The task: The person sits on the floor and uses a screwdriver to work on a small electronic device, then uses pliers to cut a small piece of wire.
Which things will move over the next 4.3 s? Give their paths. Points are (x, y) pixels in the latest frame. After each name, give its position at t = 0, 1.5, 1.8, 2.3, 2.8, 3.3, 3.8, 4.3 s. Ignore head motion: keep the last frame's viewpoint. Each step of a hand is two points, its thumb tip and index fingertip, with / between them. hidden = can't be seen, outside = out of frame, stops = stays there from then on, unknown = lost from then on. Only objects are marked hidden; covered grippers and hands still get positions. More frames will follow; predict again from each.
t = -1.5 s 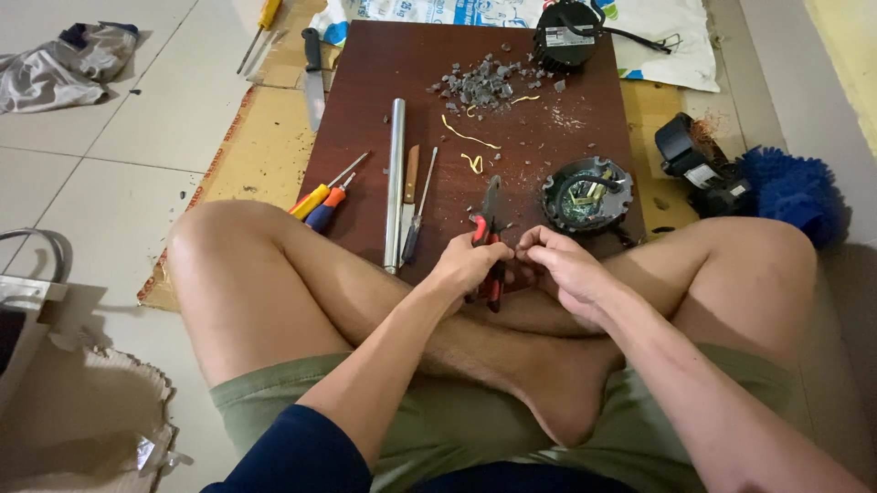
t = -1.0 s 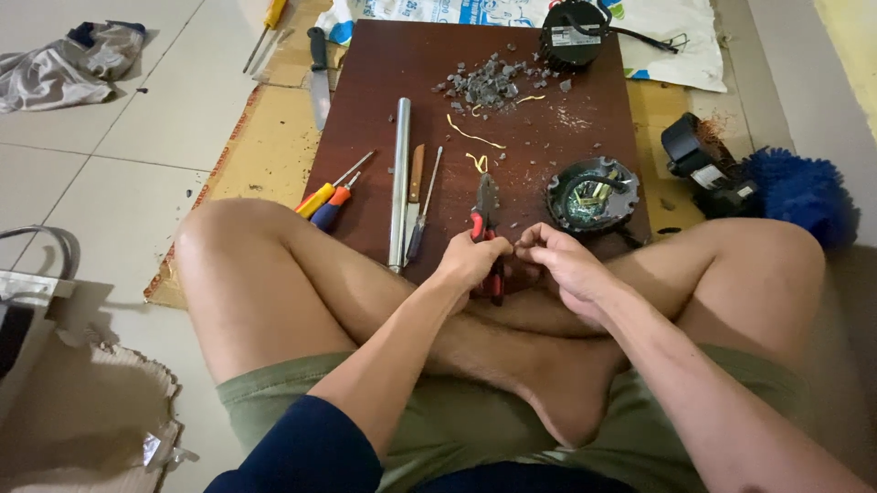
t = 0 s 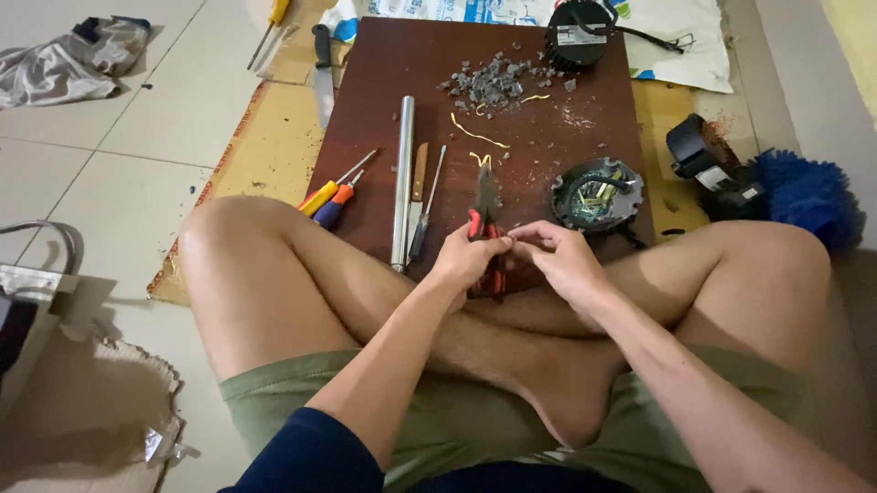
short thin copper wire: (511, 241) (532, 231) (533, 230) (540, 227) hidden hidden hidden hidden
left hand: (524, 246)/(511, 244) (464, 260)/(483, 206) stops
right hand: (508, 248)/(505, 235) (539, 227)/(547, 220) (541, 227)/(548, 223) (547, 223)/(552, 219) (526, 232)/(540, 220) (529, 232)/(536, 221) (530, 232)/(542, 218) (527, 232)/(546, 219)

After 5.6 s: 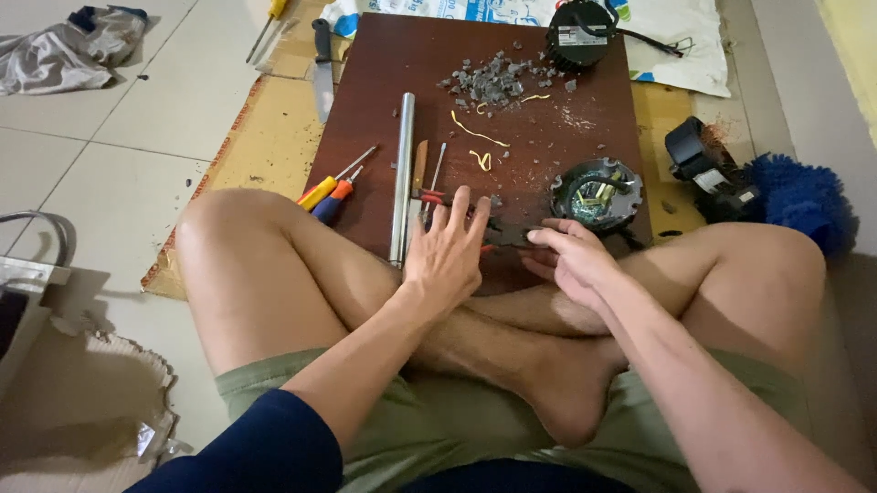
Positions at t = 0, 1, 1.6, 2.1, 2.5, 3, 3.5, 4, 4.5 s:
red and black pliers: (489, 231) (488, 235) (489, 235) (488, 234) (485, 232) (493, 218) (467, 211) (489, 212) (497, 234)
left hand: (466, 258)/(482, 203) (467, 261)/(482, 206) (467, 261)/(483, 206) (466, 259)/(481, 210) (463, 248)/(467, 220) (520, 239)/(498, 238) (484, 229)/(480, 230) (490, 233)/(491, 238) (478, 251)/(478, 242)
right hand: (527, 233)/(542, 220) (523, 238)/(538, 222) (522, 239)/(540, 223) (520, 240)/(538, 223) (559, 202)/(541, 221) (478, 312)/(476, 254) (451, 273)/(486, 235) (485, 277)/(477, 241) (527, 233)/(527, 227)

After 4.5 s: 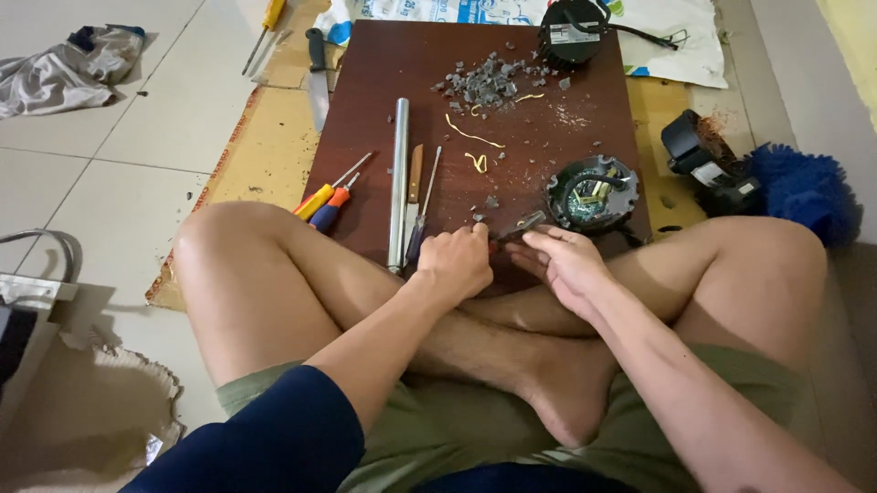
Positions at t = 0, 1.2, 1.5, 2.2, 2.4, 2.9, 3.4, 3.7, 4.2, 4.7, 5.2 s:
red and black pliers: (493, 237) (459, 222) stops
short thin copper wire: hidden (512, 240) (500, 251) (500, 248) (494, 247) (501, 249) (498, 253) (500, 249) (497, 258) (496, 246) (505, 246)
left hand: (474, 255)/(475, 245) (470, 237)/(450, 222) (503, 257)/(497, 247) (490, 247)/(488, 242) (484, 233)/(485, 233) (494, 250)/(492, 244) (490, 239)/(490, 238) (498, 247)/(497, 245) (488, 243)/(492, 241) (479, 231)/(484, 233) (485, 250)/(486, 244)
right hand: (523, 235)/(524, 229) (512, 244)/(508, 244) (495, 257)/(488, 255) (512, 255)/(501, 264) (511, 257)/(500, 264) (508, 251)/(499, 257) (507, 260)/(495, 260) (501, 257)/(496, 263) (509, 260)/(502, 260) (516, 265)/(506, 239) (526, 260)/(523, 252)

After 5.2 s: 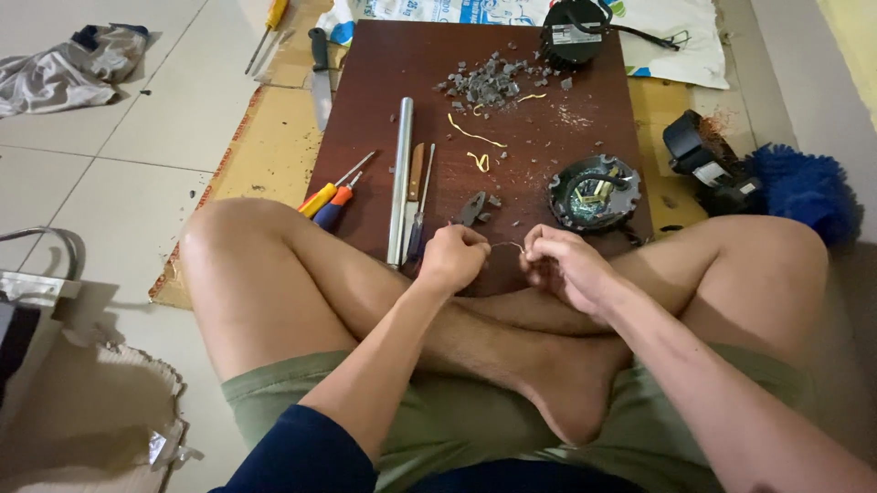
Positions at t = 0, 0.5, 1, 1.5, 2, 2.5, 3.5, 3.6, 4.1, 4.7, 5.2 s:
left hand: (487, 248)/(488, 243) (495, 251)/(500, 244) (489, 255)/(491, 247) (488, 244)/(491, 245) (497, 246)/(496, 243) (488, 239)/(495, 244) (469, 220)/(482, 232) (474, 211)/(479, 229) (492, 227)/(493, 232) (495, 235)/(479, 230) (472, 219)/(484, 228)
right hand: (528, 257)/(526, 250) (513, 253)/(506, 264) (513, 256)/(502, 268) (503, 249)/(502, 263) (514, 255)/(510, 264) (518, 237)/(519, 246) (522, 251)/(520, 263) (525, 248)/(521, 259) (519, 254)/(516, 260) (524, 253)/(524, 264) (527, 243)/(523, 254)

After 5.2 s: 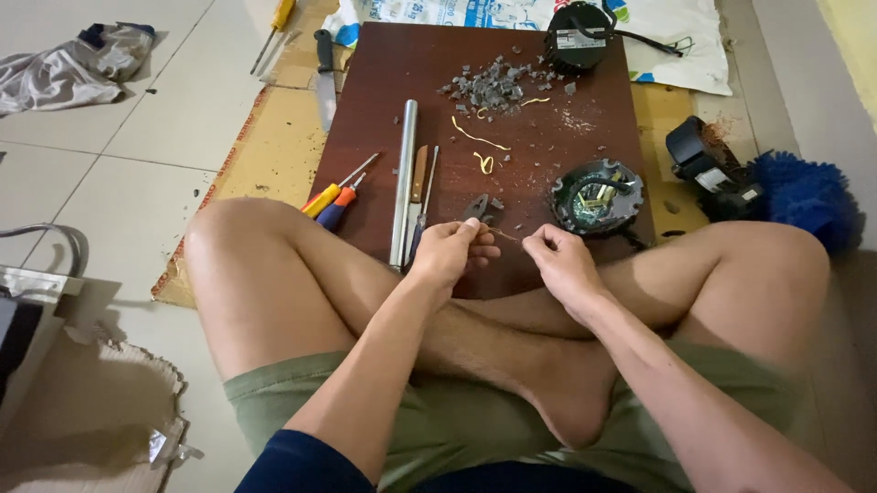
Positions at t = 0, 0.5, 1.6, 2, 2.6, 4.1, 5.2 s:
short thin copper wire: (507, 236) (506, 238) (496, 249) (500, 247) (503, 246) (511, 256) (525, 221)
left hand: (474, 221)/(486, 230) (486, 228)/(478, 234) (489, 259)/(495, 255) (494, 256)/(499, 252) (501, 245)/(502, 244) (504, 253)/(509, 250) (477, 257)/(457, 240)
right hand: (528, 246)/(525, 256) (529, 251)/(526, 259) (500, 252)/(504, 247) (504, 246)/(506, 247) (509, 250)/(498, 260) (518, 255)/(510, 262) (533, 231)/(526, 232)

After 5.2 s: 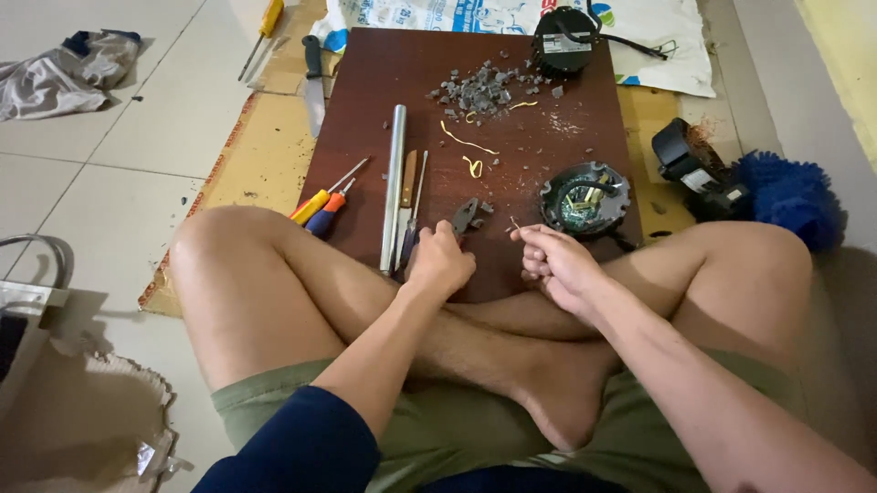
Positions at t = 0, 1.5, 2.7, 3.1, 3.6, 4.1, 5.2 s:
short thin copper wire: (515, 225) (500, 247) (498, 236) (500, 232) (498, 231) (494, 236) (496, 250)
left hand: (468, 261)/(449, 244) (493, 246)/(494, 243) (489, 244)/(496, 233) (498, 238)/(498, 229) (495, 239)/(496, 233) (497, 239)/(499, 240) (500, 256)/(497, 249)
right hand: (523, 235)/(516, 235) (498, 254)/(501, 250) (498, 241)/(491, 245) (501, 232)/(511, 242) (499, 238)/(501, 229) (495, 239)/(501, 239) (506, 258)/(500, 249)

